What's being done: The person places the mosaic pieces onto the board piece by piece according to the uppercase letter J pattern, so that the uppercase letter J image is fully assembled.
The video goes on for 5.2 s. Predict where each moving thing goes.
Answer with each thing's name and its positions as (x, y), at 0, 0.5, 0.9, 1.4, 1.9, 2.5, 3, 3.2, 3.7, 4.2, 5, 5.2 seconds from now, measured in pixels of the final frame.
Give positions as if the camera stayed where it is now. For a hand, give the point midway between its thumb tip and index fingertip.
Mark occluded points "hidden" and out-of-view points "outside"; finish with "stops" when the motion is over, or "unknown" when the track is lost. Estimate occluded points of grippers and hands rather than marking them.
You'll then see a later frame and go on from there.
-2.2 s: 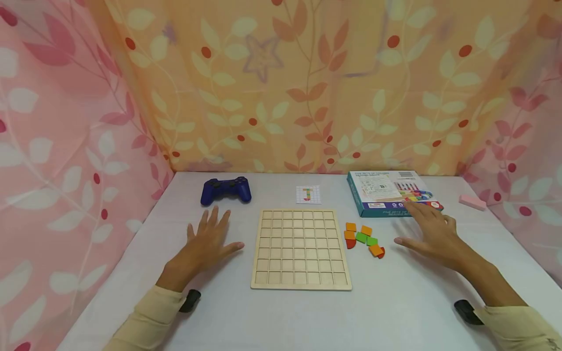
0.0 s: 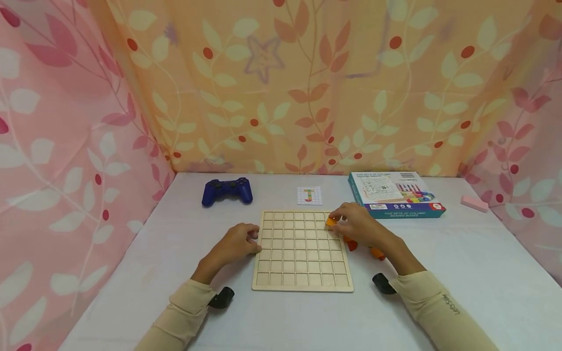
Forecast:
orange square tile: (331, 222) (305, 225) (292, 224) stops
orange square tile: (368, 231) (368, 231) (368, 231) (368, 231) (368, 231) (368, 231) (368, 231) (368, 231) (369, 230) (368, 228) (331, 223) (323, 223)
right hand: (330, 225) (303, 228) (291, 226) (287, 226) (290, 225) (327, 227) (361, 231) (366, 232) (369, 234) (367, 232) (331, 225) (321, 225)

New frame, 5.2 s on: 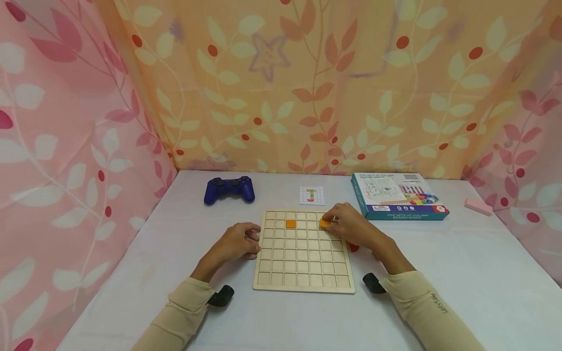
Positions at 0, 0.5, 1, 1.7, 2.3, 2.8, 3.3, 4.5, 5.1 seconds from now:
orange square tile: (325, 223) (312, 224) stops
green square tile: (366, 240) (366, 240) (366, 240) (366, 240) (366, 240) (366, 238) (362, 236) (311, 223) (301, 224)
right hand: (324, 226) (310, 226) (311, 227) (338, 228) (360, 241) (364, 244) (361, 240) (310, 225) (300, 225)

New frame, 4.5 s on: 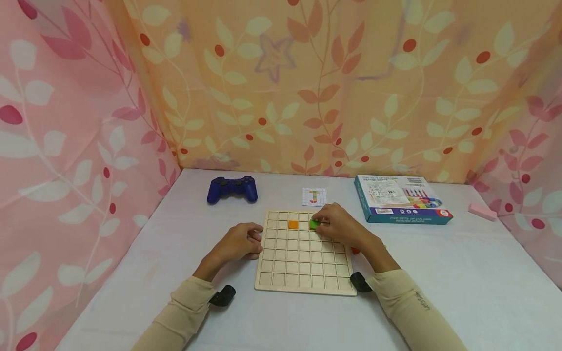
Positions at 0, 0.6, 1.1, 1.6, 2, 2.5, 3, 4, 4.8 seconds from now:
orange square tile: hidden hidden hidden hidden hidden (353, 237) (356, 236) (331, 231) (308, 235)
right hand: (313, 227) (303, 226) (307, 227) (331, 231) (345, 236) (349, 236) (355, 238) (329, 234) (307, 236)

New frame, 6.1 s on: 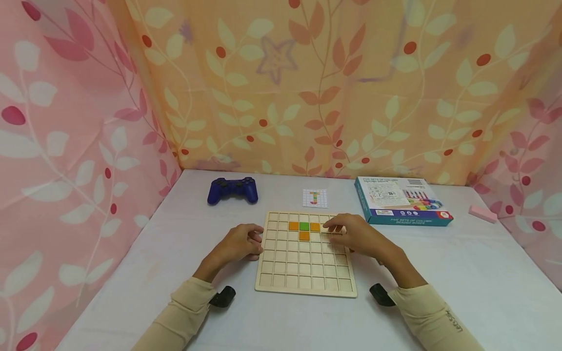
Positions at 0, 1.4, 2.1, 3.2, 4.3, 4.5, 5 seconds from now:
green square tile: (381, 249) (381, 249) (378, 244) (326, 241) (305, 245) stops
right hand: (325, 235) (378, 247) (376, 247) (324, 245) (303, 248) (303, 249) (314, 239)

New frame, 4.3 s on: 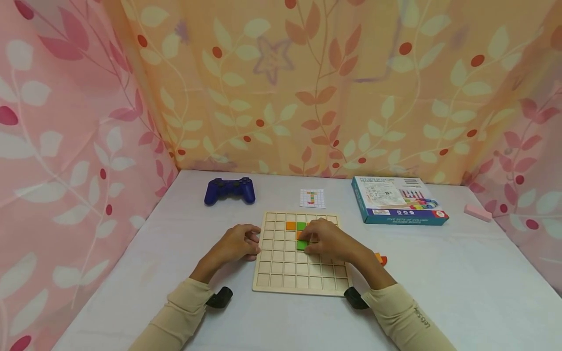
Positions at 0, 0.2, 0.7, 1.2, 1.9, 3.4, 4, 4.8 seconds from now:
orange square tile: (378, 257) (378, 257) (378, 257) (378, 257) (375, 258) (340, 239) (314, 244) (303, 256)
right hand: (300, 248) (300, 248) (311, 239) (341, 234) (367, 253) (338, 242) (312, 247) (300, 258)

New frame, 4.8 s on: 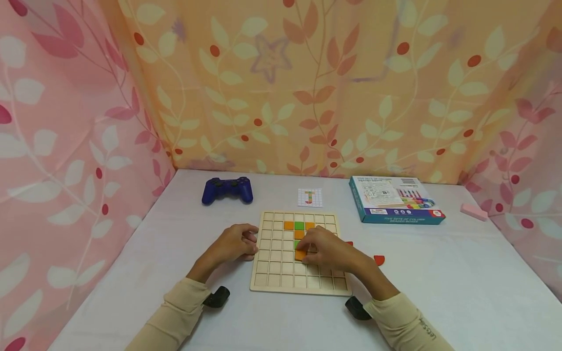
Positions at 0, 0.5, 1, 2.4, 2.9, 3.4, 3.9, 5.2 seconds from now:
red quarter-circle tile: (350, 244) hidden hidden (348, 244) (345, 242) (326, 244) (308, 256) (299, 267)
right hand: (298, 257) (300, 258) (319, 244) (347, 247) (344, 243) (324, 247) (305, 258) (297, 267)

